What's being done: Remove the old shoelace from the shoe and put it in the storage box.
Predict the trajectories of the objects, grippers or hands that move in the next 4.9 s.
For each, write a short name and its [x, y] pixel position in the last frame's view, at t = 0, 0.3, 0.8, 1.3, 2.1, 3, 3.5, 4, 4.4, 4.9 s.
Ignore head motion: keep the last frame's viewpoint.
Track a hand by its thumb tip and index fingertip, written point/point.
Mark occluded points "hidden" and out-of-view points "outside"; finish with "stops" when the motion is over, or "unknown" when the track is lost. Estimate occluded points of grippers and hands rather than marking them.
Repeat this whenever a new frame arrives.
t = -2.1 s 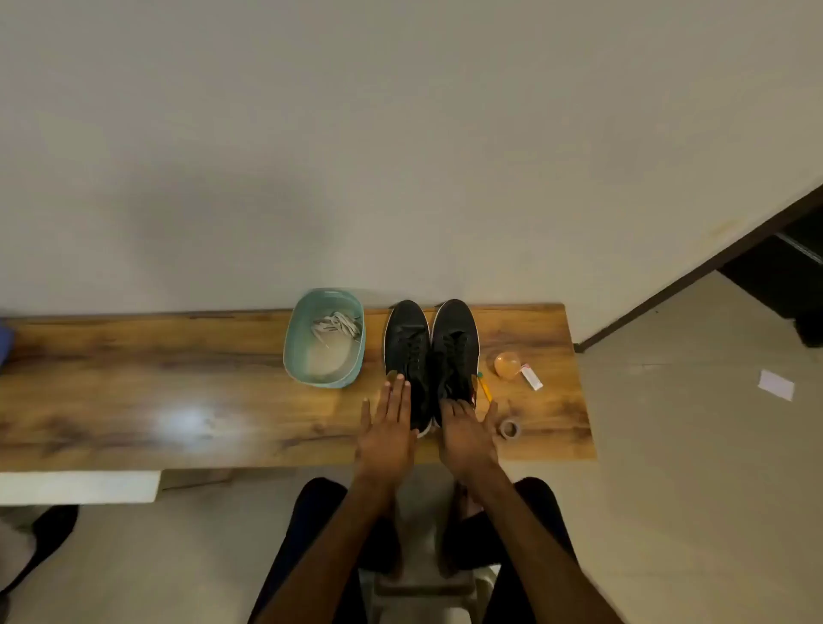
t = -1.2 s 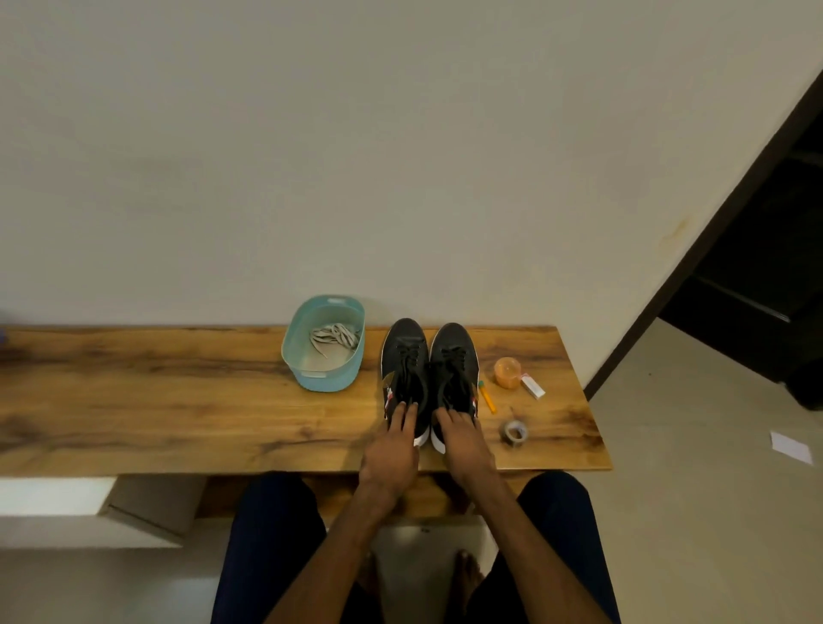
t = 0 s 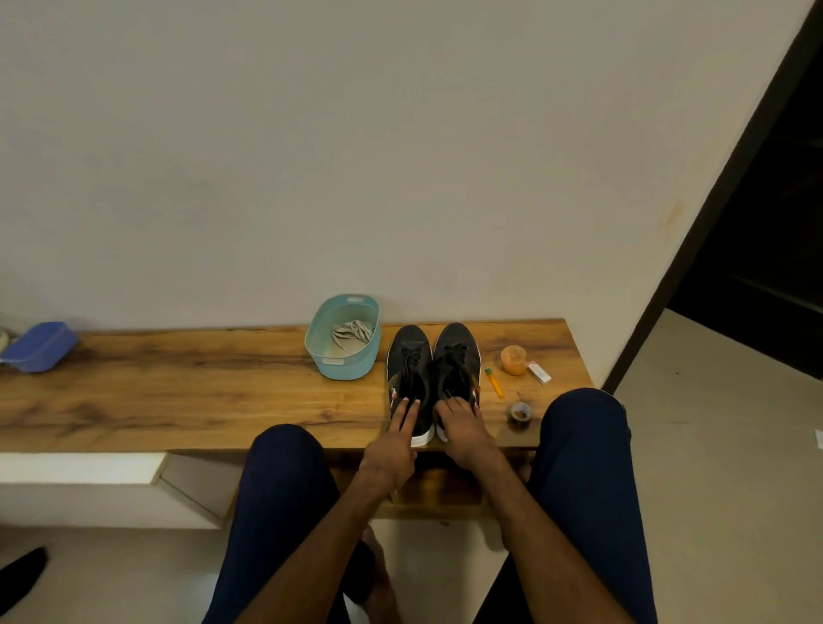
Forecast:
black shoelace: [457, 359] [457, 359] [457, 359] [458, 363] [449, 361] [429, 361] [450, 361] [468, 371] [454, 364] [453, 365]
left hand: [413, 451]/[416, 395] [411, 449]/[415, 395] [416, 374]/[416, 361] [442, 365]/[436, 351] [426, 339]/[433, 354] [393, 334]/[380, 321] [437, 368]/[433, 350] [447, 371]/[445, 348] [444, 372]/[438, 355] [448, 374]/[443, 356]
right hand: [439, 433]/[434, 410] [440, 436]/[431, 411] [459, 366]/[460, 361] [455, 363]/[454, 357] [451, 370]/[454, 358] [452, 366]/[453, 359] [465, 326]/[457, 348] [494, 356]/[497, 357] [454, 363]/[454, 358] [456, 369]/[457, 365]

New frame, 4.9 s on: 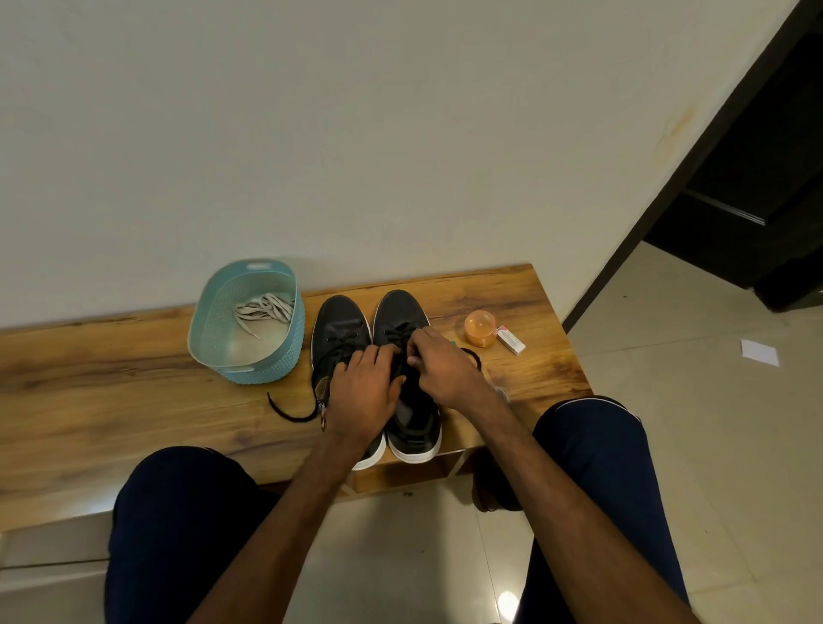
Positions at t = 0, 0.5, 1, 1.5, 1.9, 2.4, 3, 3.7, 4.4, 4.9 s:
black sneaker with white sole (left-foot): [345, 381] [317, 386] stops
left hand: [402, 372]/[392, 346] [387, 375]/[358, 346] [402, 368]/[399, 350] [402, 364]/[396, 359] [383, 352]/[388, 351] [395, 354]/[395, 350] [380, 353]/[384, 337] [345, 310]/[357, 321] [333, 345]/[326, 355] [394, 373]/[392, 340]
right hand: [411, 362]/[412, 357] [407, 368]/[412, 358] [404, 366]/[410, 359] [403, 368]/[407, 361] [408, 364]/[410, 359] [406, 362]/[408, 356] [409, 348]/[406, 344] [436, 292]/[426, 311] [423, 330]/[419, 332] [400, 381]/[428, 347]

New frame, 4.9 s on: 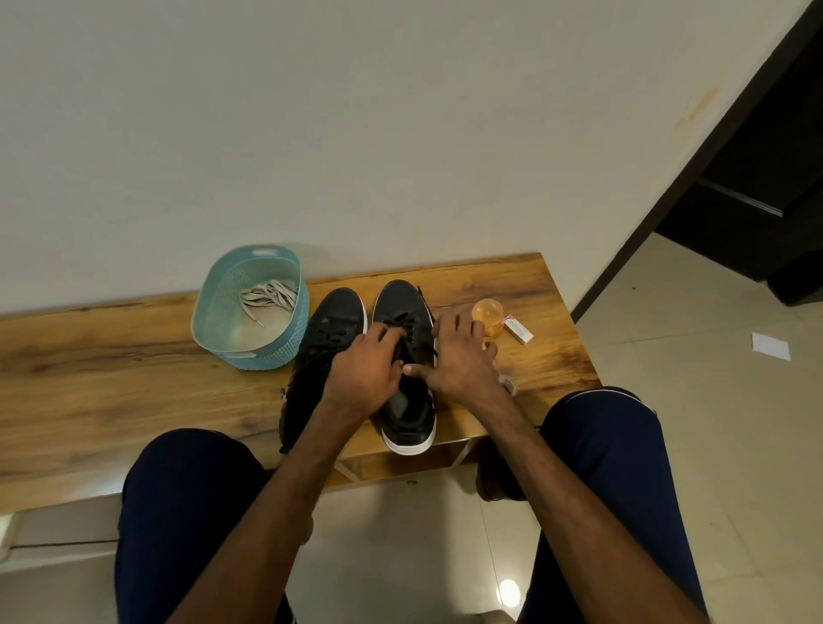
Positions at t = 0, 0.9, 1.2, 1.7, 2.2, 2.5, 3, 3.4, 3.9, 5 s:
black shoelace: [406, 329] [410, 331] [395, 332] [389, 332] [401, 333] [370, 333] [388, 334] [395, 331] [392, 330] [407, 339]
left hand: [401, 360]/[399, 327] [399, 339]/[398, 336] [363, 320]/[359, 314] [348, 306]/[343, 314] [380, 336]/[380, 335] [281, 314]/[277, 309] [346, 316]/[347, 317] [393, 380]/[375, 329] [389, 374]/[364, 340] [392, 381]/[363, 338]
right hand: [407, 369]/[435, 335] [407, 366]/[424, 357] [408, 365]/[426, 362] [410, 365]/[426, 360] [407, 365]/[425, 359] [410, 365]/[426, 361] [410, 366]/[426, 361] [402, 356]/[398, 335] [391, 354]/[391, 349] [426, 325]/[433, 335]

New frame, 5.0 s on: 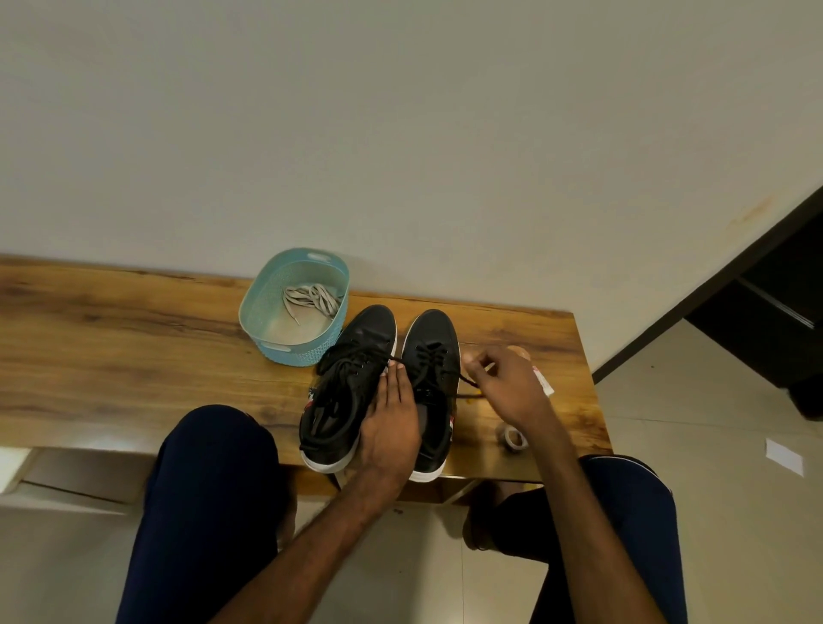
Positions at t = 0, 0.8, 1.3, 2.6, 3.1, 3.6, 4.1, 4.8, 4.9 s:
left hand: [414, 404]/[397, 357] [416, 405]/[400, 357] [418, 400]/[396, 359] [425, 381]/[428, 353] [435, 364]/[433, 364] [412, 354]/[409, 352] [415, 346]/[417, 360] [430, 359]/[429, 344] [428, 362]/[430, 354]
right hand: [461, 358]/[465, 369] [441, 373]/[439, 372] [430, 380]/[436, 370] [435, 394]/[448, 376] [436, 398]/[449, 375] [434, 398]/[446, 378] [431, 394]/[448, 369] [438, 400]/[456, 368] [437, 400]/[455, 368]

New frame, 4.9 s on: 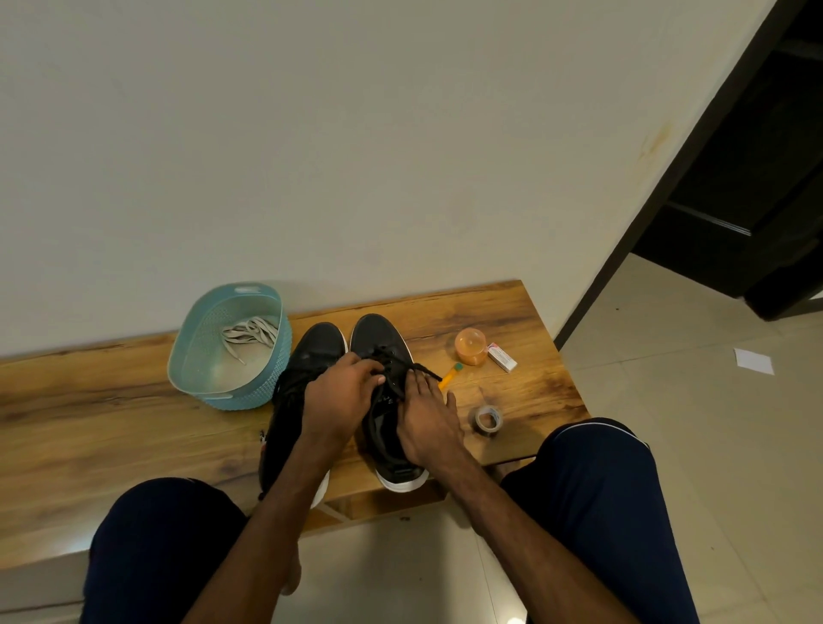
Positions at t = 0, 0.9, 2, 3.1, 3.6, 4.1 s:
black shoelace: [391, 367] [379, 365] [358, 371] [382, 368] [380, 370] [404, 356]
left hand: [377, 370]/[379, 361] [360, 371]/[365, 362] [368, 391]/[343, 361] [382, 423]/[362, 394] [374, 404]/[366, 387] [375, 407]/[364, 389]
right hand: [398, 406]/[411, 368] [398, 411]/[412, 367] [390, 374]/[382, 362] [388, 378]/[396, 382] [388, 369]/[403, 370] [448, 306]/[433, 324]

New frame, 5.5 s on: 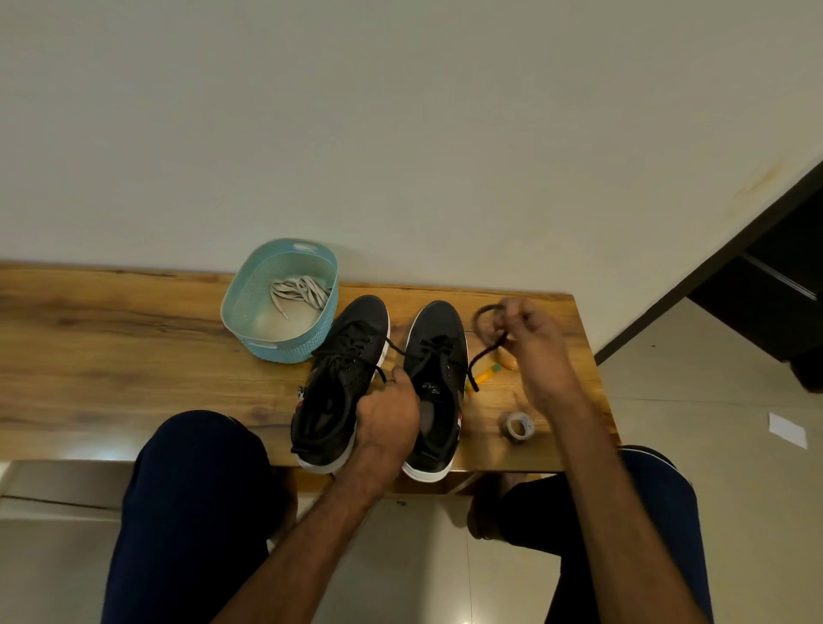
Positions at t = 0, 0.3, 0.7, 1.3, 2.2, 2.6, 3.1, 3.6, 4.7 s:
black shoelace: [468, 352] [476, 360] [441, 353] [434, 357] [454, 361] [454, 361] [423, 356] [438, 357] [392, 341]
left hand: [410, 386]/[399, 371] [409, 390]/[398, 368] [421, 360]/[405, 348] [422, 367]/[424, 355] [425, 350]/[411, 369] [420, 343]/[415, 326] [369, 341]/[369, 312] [408, 339]/[417, 339] [310, 286]/[341, 295]
right hand: [518, 307]/[507, 313] [508, 313]/[500, 314] [465, 339]/[461, 328] [424, 393]/[446, 358] [429, 398]/[445, 367] [427, 396]/[449, 364] [427, 402]/[448, 365] [427, 397]/[444, 356] [431, 382]/[444, 360]

